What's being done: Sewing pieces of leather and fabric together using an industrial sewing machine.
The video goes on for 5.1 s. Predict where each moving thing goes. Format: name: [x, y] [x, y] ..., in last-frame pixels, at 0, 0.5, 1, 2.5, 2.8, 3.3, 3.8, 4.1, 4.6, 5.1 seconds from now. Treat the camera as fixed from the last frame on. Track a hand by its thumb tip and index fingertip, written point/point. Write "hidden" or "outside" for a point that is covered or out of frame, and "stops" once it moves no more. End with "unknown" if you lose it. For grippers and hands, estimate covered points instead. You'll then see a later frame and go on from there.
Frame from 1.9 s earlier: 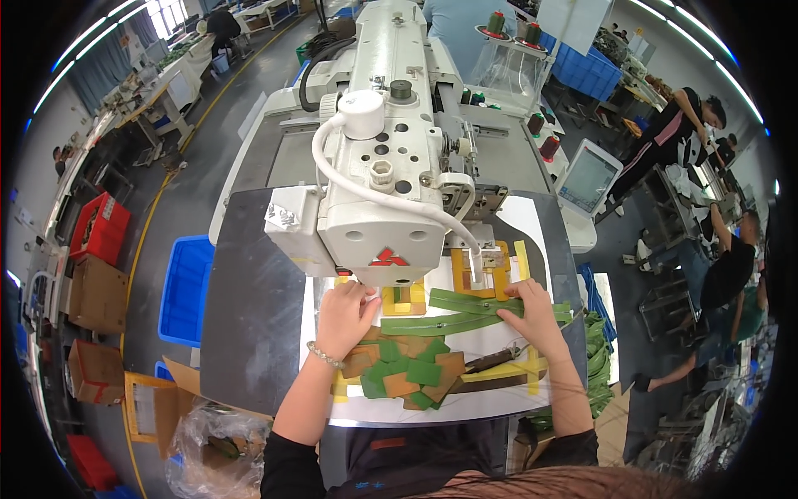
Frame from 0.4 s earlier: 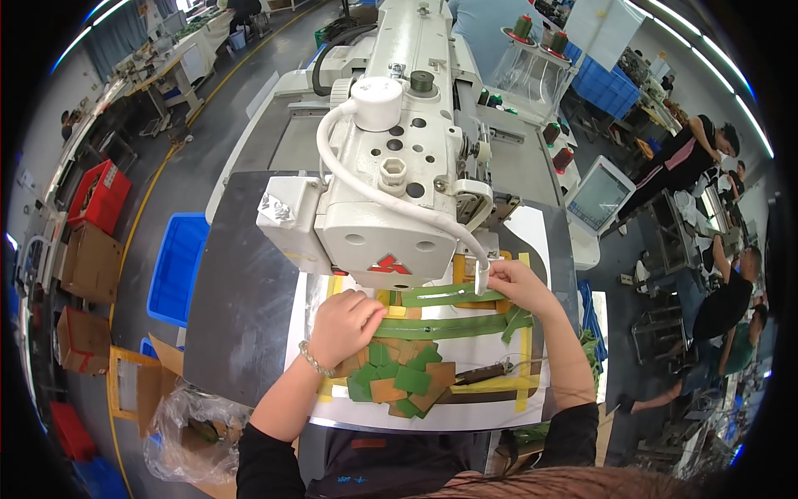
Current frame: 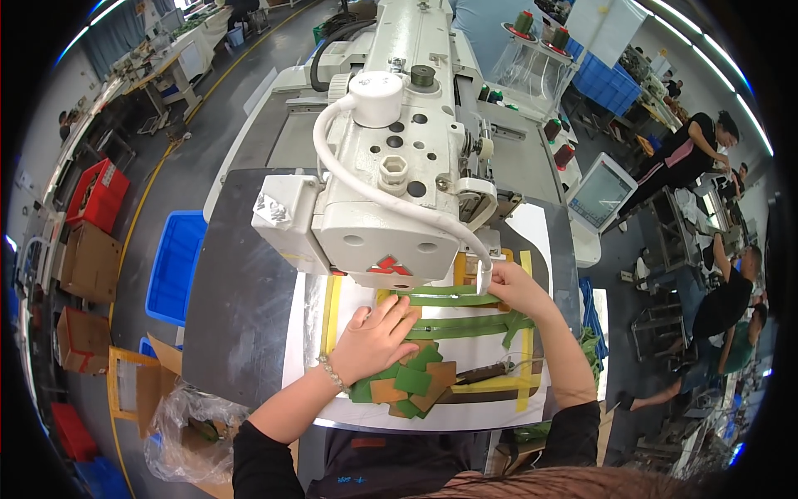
green zipper strip: [461, 296] [470, 296] [467, 297] [478, 297] [488, 301] [502, 305] [509, 307] [504, 302] [469, 298] [477, 295]
left hand: [413, 346]/[414, 316] [418, 349]/[417, 310] [403, 348]/[408, 320] [409, 358]/[414, 334] [415, 365]/[416, 335] [420, 371]/[417, 335] [420, 370]/[417, 335] [405, 351]/[405, 329] [379, 296]/[369, 296] [366, 299]/[364, 296]
right hand: [478, 285]/[480, 287] [523, 293]/[517, 274] [461, 315]/[443, 301] [441, 309]/[430, 299] [448, 316]/[435, 302] [453, 325]/[441, 304] [453, 327]/[443, 309] [452, 317]/[444, 300] [475, 289]/[469, 273] [540, 253]/[537, 242]

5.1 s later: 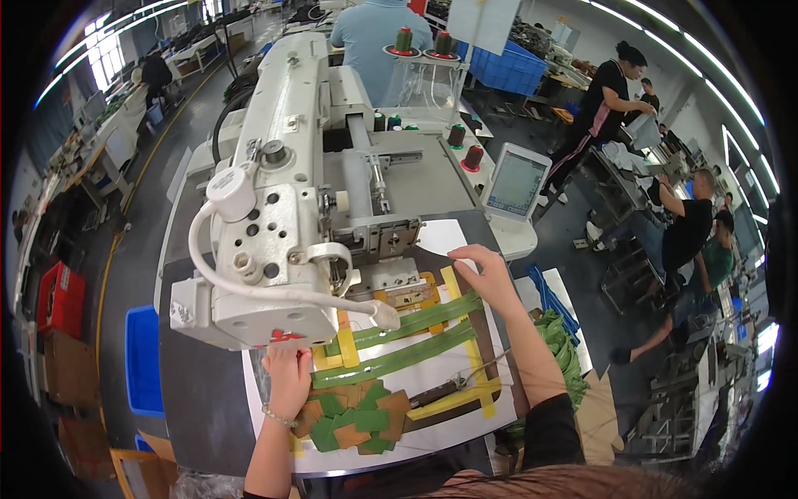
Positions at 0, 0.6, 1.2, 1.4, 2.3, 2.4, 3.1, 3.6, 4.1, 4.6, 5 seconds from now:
left hand: [308, 356]/[306, 353] [292, 364]/[288, 354] [286, 365]/[282, 355] [285, 364]/[281, 358] [305, 360]/[305, 357] [306, 365]/[306, 363] [321, 353]/[311, 349] [323, 355]/[323, 349] [315, 357]/[322, 348] [302, 390]/[306, 385] [279, 390]/[278, 385]
right hand: [458, 265]/[453, 256] [511, 245]/[521, 221] [507, 238]/[516, 214] [507, 238]/[516, 214] [543, 237]/[544, 225] [539, 242]/[538, 230] [498, 322]/[492, 313] [410, 385]/[397, 380] [399, 386]/[387, 377] stops

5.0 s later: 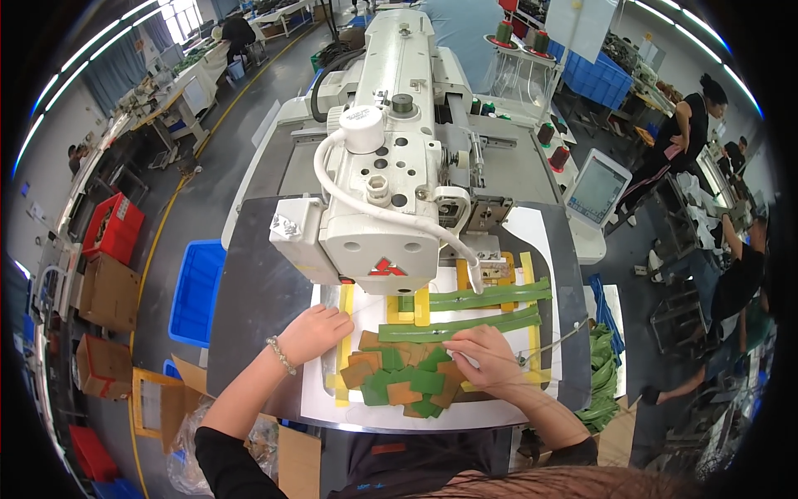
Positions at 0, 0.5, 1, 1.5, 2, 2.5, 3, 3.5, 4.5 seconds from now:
green zipper strip: [483, 297] [484, 298] [500, 307] hidden hidden hidden hidden hidden hidden
left hand: [339, 337]/[340, 331] [387, 332]/[384, 310] [390, 332]/[399, 316] [386, 341]/[393, 331] [384, 342]/[390, 335] [382, 332]/[386, 329] [385, 340]/[398, 330] stops
right hand: [460, 355]/[451, 344] [452, 324]/[441, 310] [460, 330]/[448, 319] [460, 336]/[454, 328] [457, 338]/[448, 320] [462, 338]/[450, 324] [463, 338]/[446, 323] [463, 335]/[450, 319] [458, 336]/[438, 327]

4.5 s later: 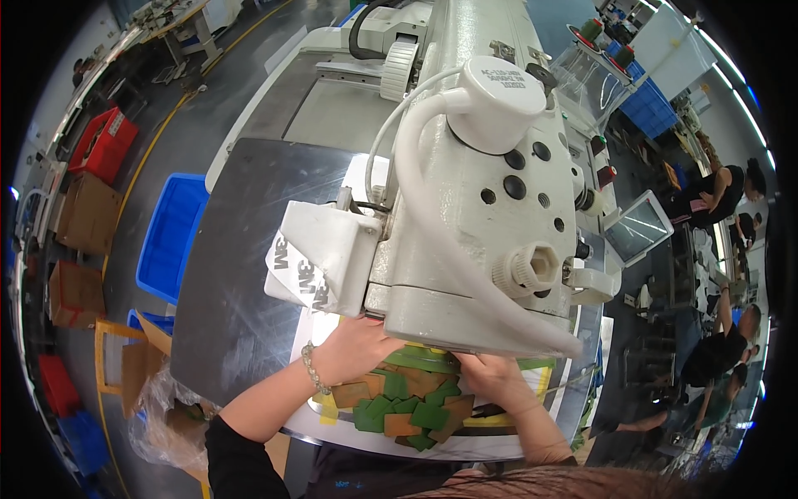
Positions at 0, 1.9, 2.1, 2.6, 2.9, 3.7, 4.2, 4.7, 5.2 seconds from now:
left hand: [386, 348]/[398, 340] [397, 340]/[411, 317] [394, 341]/[412, 323] [397, 339]/[414, 315] [398, 340]/[414, 315] [391, 336]/[411, 312] [387, 332]/[409, 313] [392, 333]/[413, 313] [396, 337]/[412, 315]
right hand: [468, 359]/[450, 347] [436, 345]/[435, 321] [436, 348]/[435, 321] [435, 347]/[437, 322] [435, 347]/[436, 323] [433, 344]/[433, 317] [432, 344]/[432, 317] [432, 343]/[433, 319] [434, 342]/[436, 323]

